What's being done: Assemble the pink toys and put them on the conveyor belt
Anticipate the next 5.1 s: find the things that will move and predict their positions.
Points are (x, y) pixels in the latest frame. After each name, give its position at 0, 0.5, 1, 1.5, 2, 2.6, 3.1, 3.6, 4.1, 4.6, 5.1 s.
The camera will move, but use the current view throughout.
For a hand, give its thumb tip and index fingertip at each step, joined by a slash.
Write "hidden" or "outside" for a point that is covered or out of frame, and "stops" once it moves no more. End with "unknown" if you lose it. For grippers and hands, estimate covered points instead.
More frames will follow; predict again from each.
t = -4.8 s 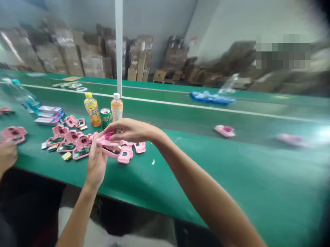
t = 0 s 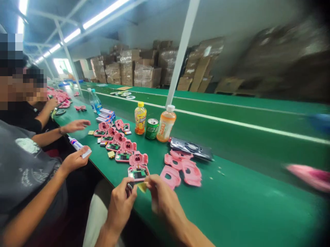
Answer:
pink toy camera: (138, 169) (137, 168) (136, 166) (135, 165) (135, 166) (137, 167) (136, 170) (137, 171) (137, 172) (138, 175) (144, 160)

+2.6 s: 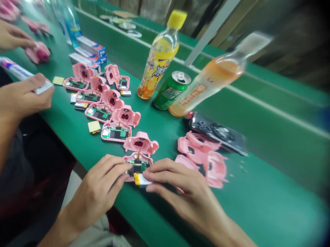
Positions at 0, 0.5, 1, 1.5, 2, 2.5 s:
pink toy camera: (139, 161) (137, 165) (136, 164) (137, 166) (140, 180) (169, 171)
left hand: (125, 172)/(132, 168) (125, 167)/(133, 163) (132, 180)/(135, 166) (130, 184)/(136, 174) (127, 195)/(127, 181) (157, 182)/(158, 129)
right hand: (147, 184)/(141, 180) (143, 174)/(138, 173) (145, 176)/(136, 175) (154, 160)/(151, 156) (119, 161)/(137, 151) (214, 195)/(182, 176)

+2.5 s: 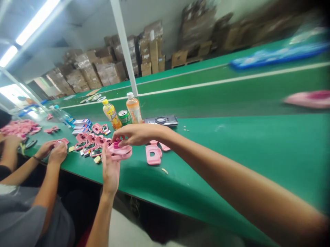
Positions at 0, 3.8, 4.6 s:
pink toy camera: (120, 150) (207, 107) (207, 107)
pink toy camera: (97, 150) (134, 168) (145, 166)
left hand: (107, 150)/(111, 140) (124, 170)/(125, 167) (127, 179)/(123, 166)
right hand: (120, 145)/(112, 146) (177, 144)/(172, 141) (130, 171)/(128, 175)

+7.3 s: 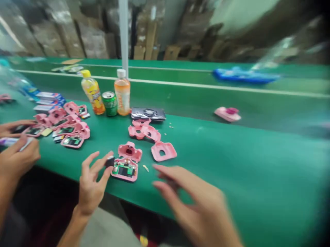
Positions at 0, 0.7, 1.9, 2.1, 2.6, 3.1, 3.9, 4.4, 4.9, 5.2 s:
pink toy camera: (126, 165) (125, 167) (127, 166) (124, 173) (129, 169) (130, 167) (133, 165) (134, 165) (135, 168) (129, 165)
left hand: (112, 166)/(103, 154) (130, 184)/(126, 171) (125, 176)/(124, 169) (128, 183)/(119, 153) (119, 165)/(124, 167) (119, 168)/(123, 170) (127, 179)/(129, 169) (130, 182)/(131, 175) (129, 182)/(128, 175) (120, 183)/(119, 174)
right hand: (148, 180)/(146, 166) (127, 182)/(131, 180) (125, 175)/(122, 172) (129, 170)/(126, 169) (131, 173)/(128, 174) (130, 176)/(129, 179) (134, 176)/(130, 167) (130, 136)/(140, 144) (117, 155)/(128, 148) (126, 153)/(123, 152)

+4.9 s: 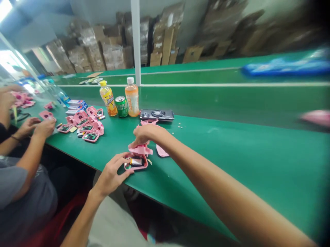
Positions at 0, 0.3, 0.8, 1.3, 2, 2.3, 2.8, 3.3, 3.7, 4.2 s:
pink toy camera: (137, 158) (130, 151) (109, 155) (91, 170) (92, 167) (91, 166) (89, 167) (86, 169) (87, 172) (87, 172)
left hand: (131, 169)/(131, 163) (122, 164)/(122, 158) (90, 159)/(92, 149) (72, 169)/(90, 155) (71, 163)/(83, 158) (70, 162)/(83, 157) (68, 161)/(79, 158) (70, 160)/(78, 158) (71, 159)/(82, 157) (70, 159)/(82, 157)
right hand: (122, 145)/(132, 141) (127, 141)/(126, 141) (115, 147)/(111, 145) (91, 164)/(94, 162) (94, 157)/(93, 157) (94, 154)/(94, 156) (99, 159)/(89, 165) (97, 173)/(82, 182) (95, 162)/(85, 168) (91, 162)/(86, 166)

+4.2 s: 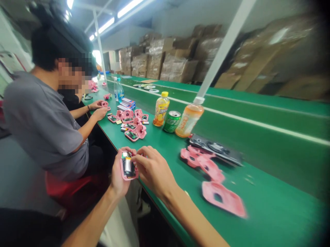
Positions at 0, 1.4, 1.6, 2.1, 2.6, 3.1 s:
pink toy camera: (129, 166) (130, 161) (137, 161) (146, 162) (150, 164) (154, 162)
left hand: (122, 148)/(129, 151) (121, 148)/(126, 149) (124, 148)/(130, 150) (136, 151)/(140, 151) (138, 149)/(145, 152) (147, 146)/(148, 148)
right hand: (136, 160)/(130, 161) (143, 156)/(136, 153) (146, 157)/(142, 155) (151, 150)/(151, 160) (158, 156)/(149, 154) (156, 153)/(152, 153)

